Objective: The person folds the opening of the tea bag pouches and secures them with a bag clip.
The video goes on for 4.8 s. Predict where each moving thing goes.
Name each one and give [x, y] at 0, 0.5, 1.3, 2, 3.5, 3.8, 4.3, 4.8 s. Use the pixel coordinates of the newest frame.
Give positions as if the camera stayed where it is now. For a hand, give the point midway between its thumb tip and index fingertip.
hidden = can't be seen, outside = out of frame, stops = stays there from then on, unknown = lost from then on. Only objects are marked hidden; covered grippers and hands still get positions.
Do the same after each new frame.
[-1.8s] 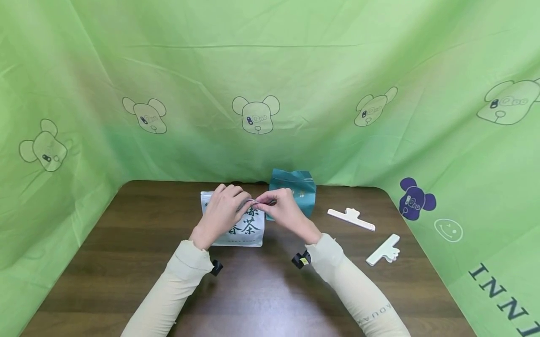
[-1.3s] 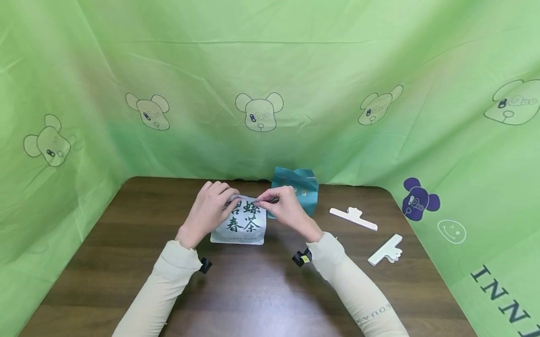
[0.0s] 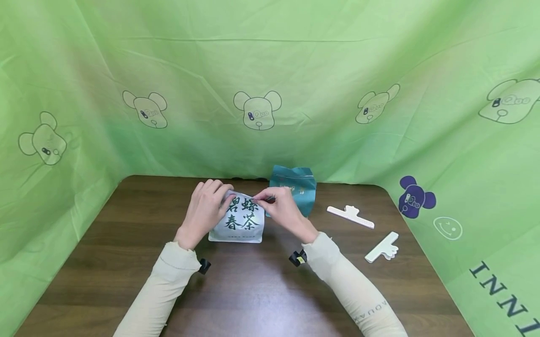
right hand: [268, 200] [267, 204] [263, 210] [259, 210] [253, 199] [254, 200] stops

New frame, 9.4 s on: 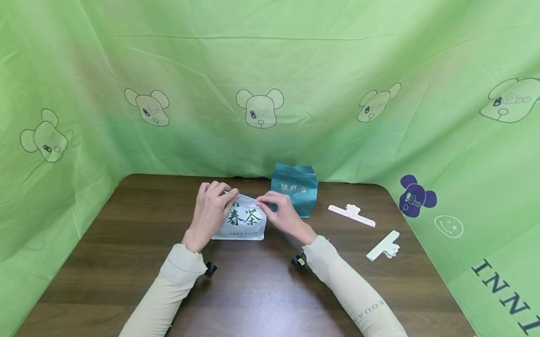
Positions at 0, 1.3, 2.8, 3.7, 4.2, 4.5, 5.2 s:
right hand: [269, 203] [259, 199] [264, 201] [269, 202] [273, 203] [274, 206] [339, 209]

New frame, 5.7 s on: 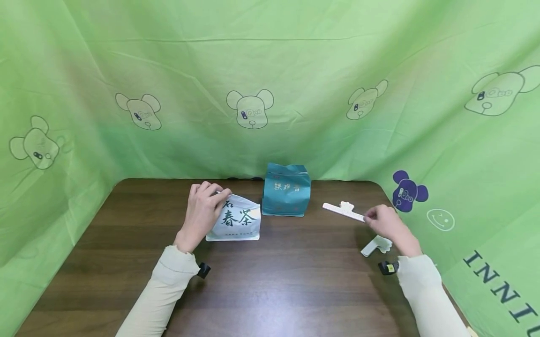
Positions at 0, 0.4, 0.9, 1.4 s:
right hand: [378, 218] [404, 241] [396, 238] [393, 227]

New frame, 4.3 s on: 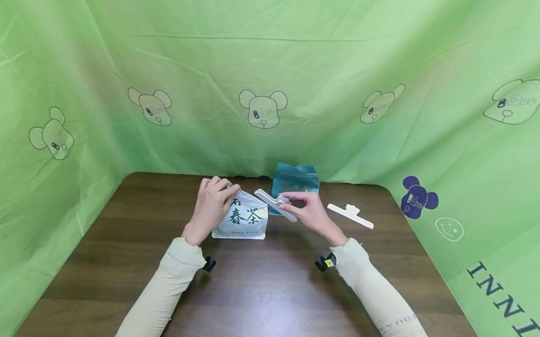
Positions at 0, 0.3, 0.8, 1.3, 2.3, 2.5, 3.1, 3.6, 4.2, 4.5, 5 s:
white bag clip: [278, 204] [273, 202] [271, 202] [266, 203] [255, 199] [254, 198] [252, 197] [247, 195] [243, 193] stops
left hand: [254, 191] [254, 191] [254, 191] [255, 191] [249, 185] [248, 187] [246, 186] [244, 183] [243, 182] [242, 182] [231, 187]
right hand: [294, 201] [290, 199] [288, 200] [282, 199] [271, 195] [272, 194] [268, 193] [265, 192] [260, 188] [261, 187] [262, 192]

